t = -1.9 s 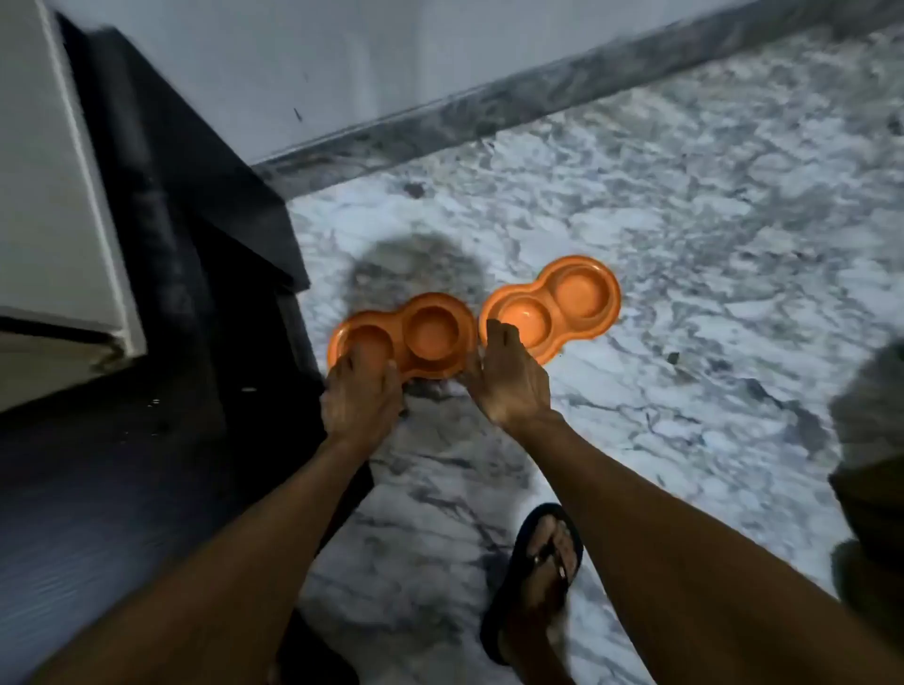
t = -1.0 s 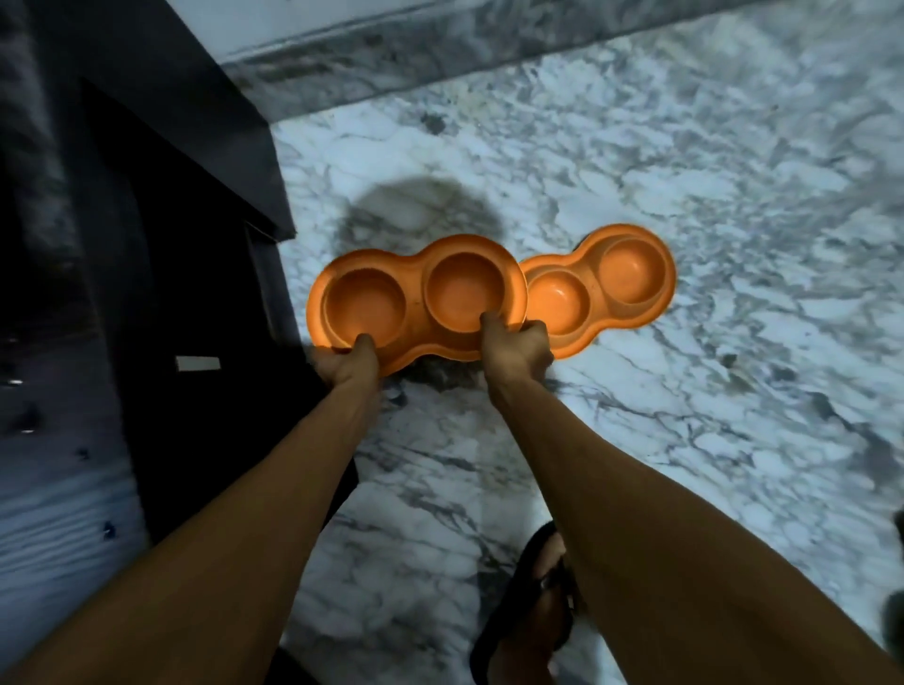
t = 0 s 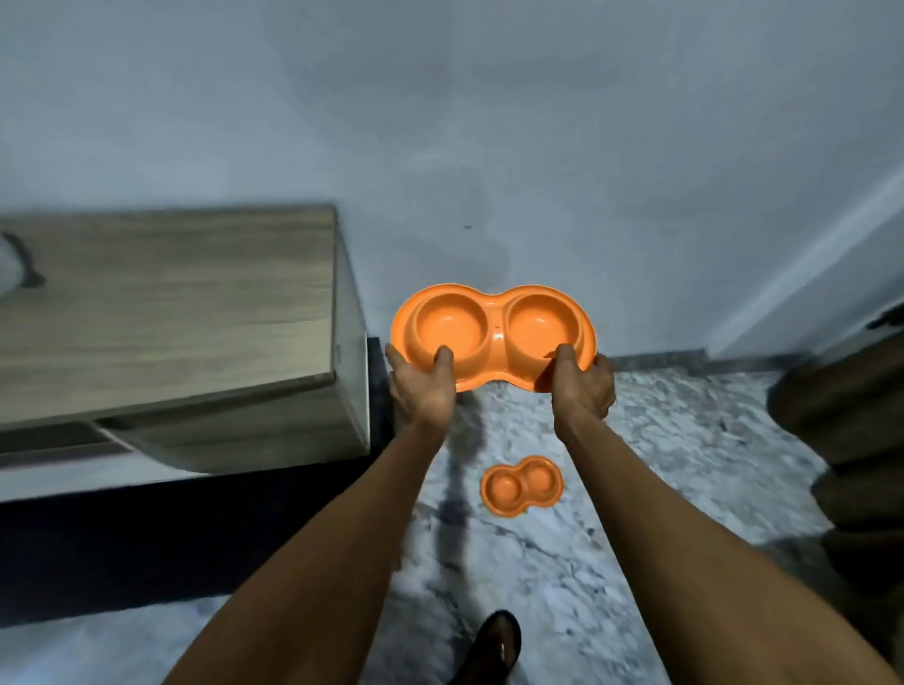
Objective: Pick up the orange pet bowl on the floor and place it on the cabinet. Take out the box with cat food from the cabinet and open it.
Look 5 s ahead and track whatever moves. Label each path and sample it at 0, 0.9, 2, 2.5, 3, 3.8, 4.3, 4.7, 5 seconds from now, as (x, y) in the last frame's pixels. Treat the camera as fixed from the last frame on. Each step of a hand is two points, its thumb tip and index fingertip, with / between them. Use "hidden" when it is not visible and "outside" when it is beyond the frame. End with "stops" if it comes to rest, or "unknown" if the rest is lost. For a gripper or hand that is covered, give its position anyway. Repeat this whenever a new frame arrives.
orange double pet bowl: (494, 336) outside outside outside stops
left hand: (444, 345)/(392, 344) outside outside outside outside outside outside outside outside
right hand: (564, 342)/(577, 353) outside/(40, 352) outside outside outside outside outside outside outside

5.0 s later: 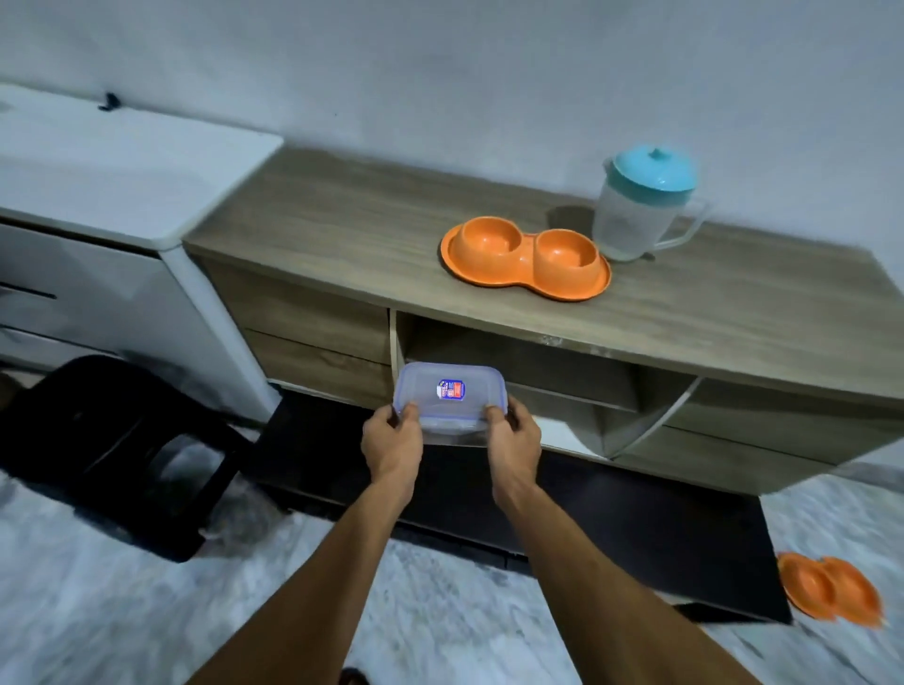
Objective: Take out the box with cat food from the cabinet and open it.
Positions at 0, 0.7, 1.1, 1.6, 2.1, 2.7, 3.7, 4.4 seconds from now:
clear plastic cat food box: (449, 410) (403, 243) (378, 211) stops
blue-rimmed clip lid with label: (451, 390) (404, 221) (379, 191) (376, 192) (385, 209) (386, 208) (388, 213) (385, 206)
left hand: (410, 404)/(414, 417) (362, 240)/(368, 245) (346, 201)/(350, 208) (341, 192)/(344, 204) (348, 162)/(345, 194) (348, 163)/(349, 193) (380, 219)/(346, 243) (376, 208)/(361, 209)
right hand: (484, 407)/(488, 396) (441, 238)/(448, 237) (406, 212)/(419, 210) (420, 201)/(420, 209) (439, 189)/(435, 210) (440, 187)/(437, 210) (384, 170)/(399, 194) (419, 188)/(429, 214)

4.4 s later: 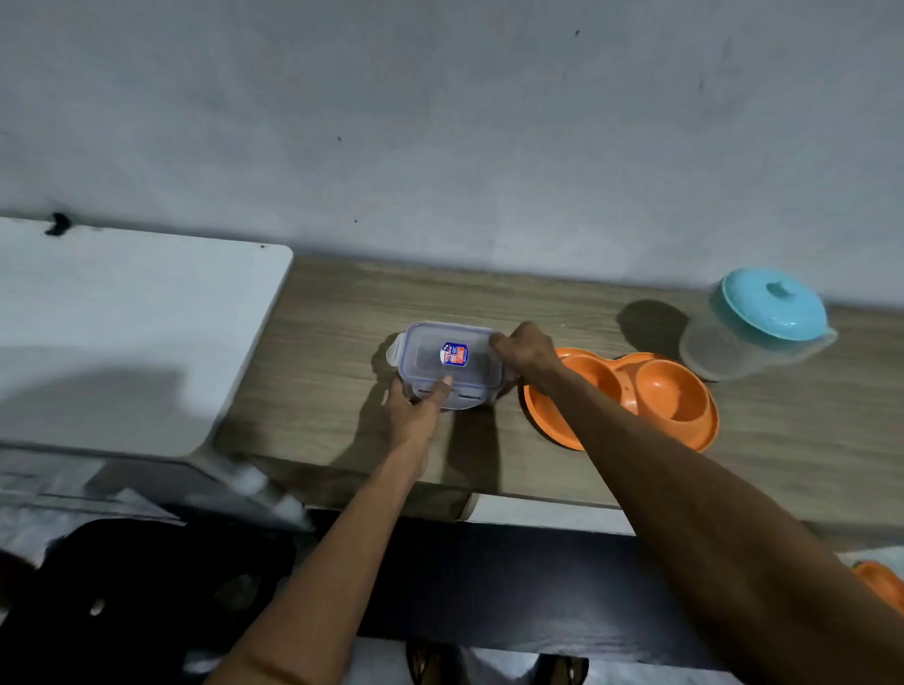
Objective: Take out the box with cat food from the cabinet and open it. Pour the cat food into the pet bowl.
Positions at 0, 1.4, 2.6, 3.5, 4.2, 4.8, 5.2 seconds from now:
clear plastic cat food box: (452, 376) (452, 376) (535, 334) (672, 355) (661, 354) (661, 354) (686, 350)
blue-rimmed clip lid with label: (452, 356) (465, 305) stops
left hand: (455, 380)/(428, 369) (412, 373)/(423, 378) (456, 365)/(448, 371) (564, 432)/(540, 382) stops
right hand: (492, 334)/(503, 358) (503, 299)/(507, 306) (571, 328)/(577, 335) (675, 352)/(714, 360) (660, 357)/(701, 359) (663, 357)/(702, 359) (719, 346)/(740, 363)

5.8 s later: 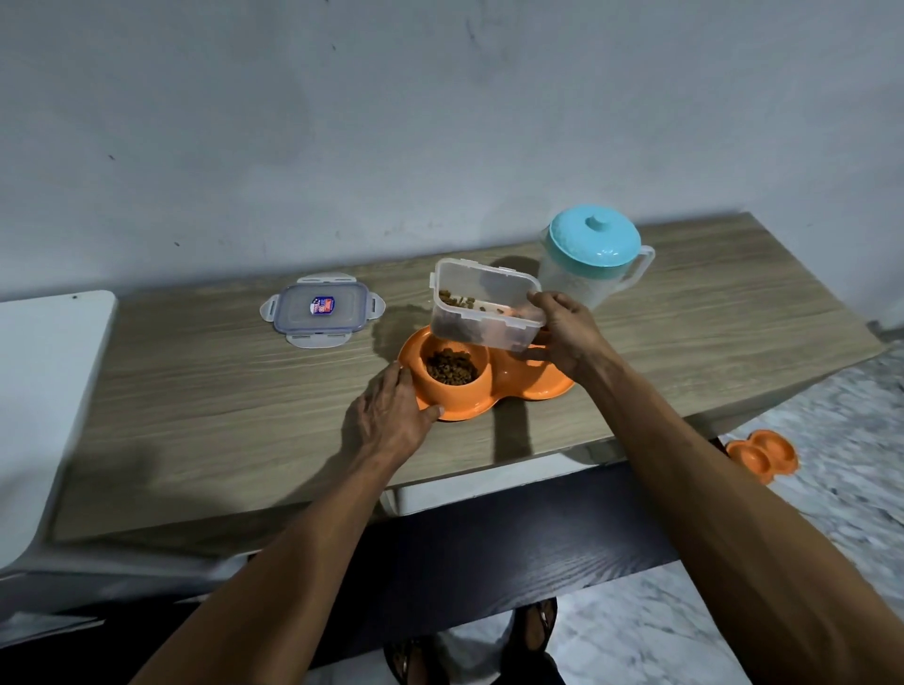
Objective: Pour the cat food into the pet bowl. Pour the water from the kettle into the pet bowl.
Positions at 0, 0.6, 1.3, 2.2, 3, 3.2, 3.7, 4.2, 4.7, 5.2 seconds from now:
clear plastic cat food box: (486, 305) (431, 278) stops
clear pitcher with blue lid: (588, 257) (588, 257) (588, 257) (586, 260) (593, 269) (595, 271) (597, 279) stops
left hand: (444, 406)/(407, 359) (433, 404)/(405, 360) (443, 403)/(407, 352) (527, 370)/(496, 334) stops
right hand: (525, 295)/(522, 304) (466, 252)/(463, 268) (472, 243)/(481, 247) (658, 232)/(633, 255) (621, 216)/(638, 239) (614, 217)/(632, 239) (603, 220)/(618, 242) stops

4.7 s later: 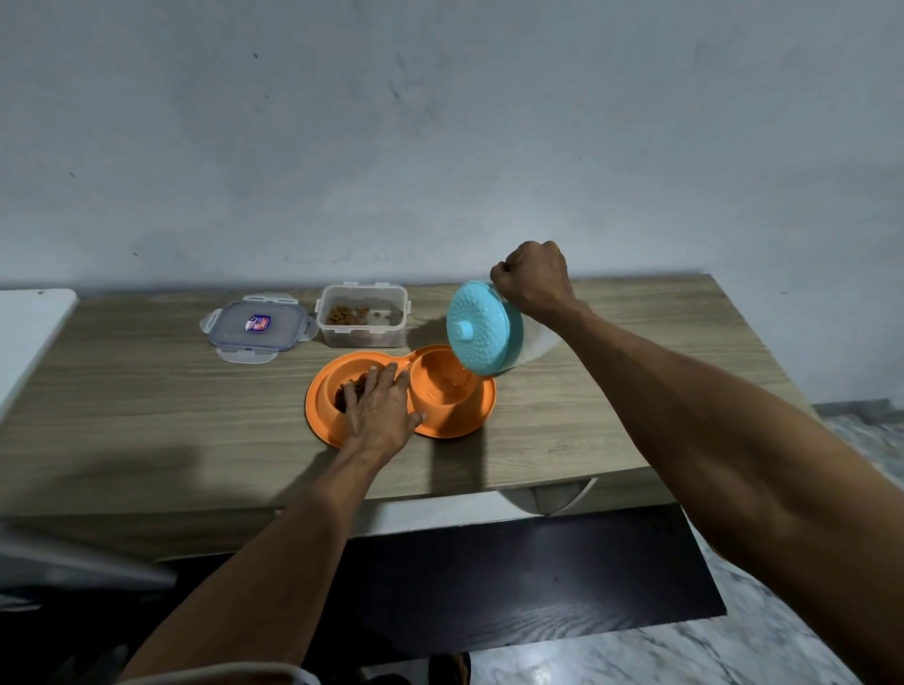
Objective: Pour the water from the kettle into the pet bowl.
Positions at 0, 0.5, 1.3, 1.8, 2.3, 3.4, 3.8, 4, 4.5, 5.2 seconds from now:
clear pitcher with blue lid: (503, 326) (504, 323) (501, 320) (499, 320) (500, 320) (507, 293) (504, 300) stops
left hand: (424, 412)/(406, 364) (426, 410)/(408, 362) (425, 411)/(408, 362) (427, 411)/(409, 364) (427, 411)/(408, 362) (422, 410)/(407, 363) (422, 411)/(406, 365) (423, 410)/(407, 364) (428, 403)/(396, 354) (345, 391)/(318, 409)
right hand: (504, 267)/(517, 292) (504, 264)/(517, 287) (503, 261)/(517, 283) (499, 260)/(513, 280) (498, 257)/(511, 278) (552, 274)/(558, 284) (542, 289)/(549, 293) (540, 285)/(546, 292) (586, 301)/(558, 316) (467, 379)/(491, 389)

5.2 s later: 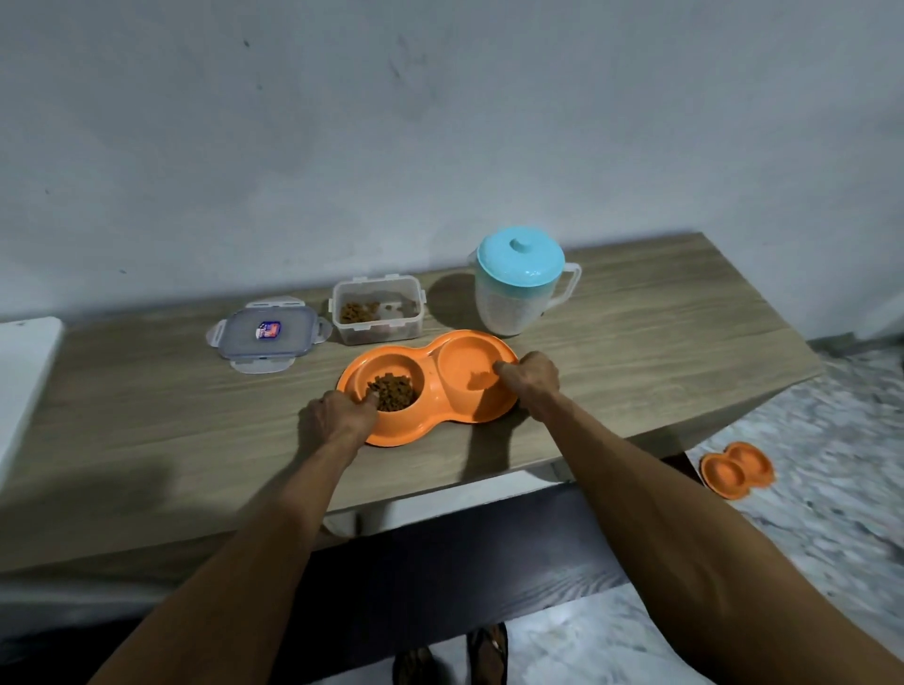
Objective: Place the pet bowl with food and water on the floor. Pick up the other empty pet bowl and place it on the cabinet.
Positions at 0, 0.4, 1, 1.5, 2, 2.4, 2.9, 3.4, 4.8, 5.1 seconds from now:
orange double pet bowl: (431, 386) (446, 393) (648, 423) outside outside outside (820, 406) (705, 435) (677, 445) (677, 445)
left hand: (374, 389)/(347, 410) (390, 392)/(369, 414) (586, 404)/(550, 416) (889, 472)/(832, 481) outside outside/(900, 397) (784, 411)/(781, 417) (680, 437)/(679, 444) (726, 472)/(697, 479) (724, 481)/(705, 481)
right hand: (493, 362)/(514, 369) (514, 372)/(533, 385) (750, 430)/(758, 448) outside outside outside (864, 404)/(864, 404) (732, 431)/(734, 434) (759, 455)/(764, 451) (768, 467)/(772, 462)

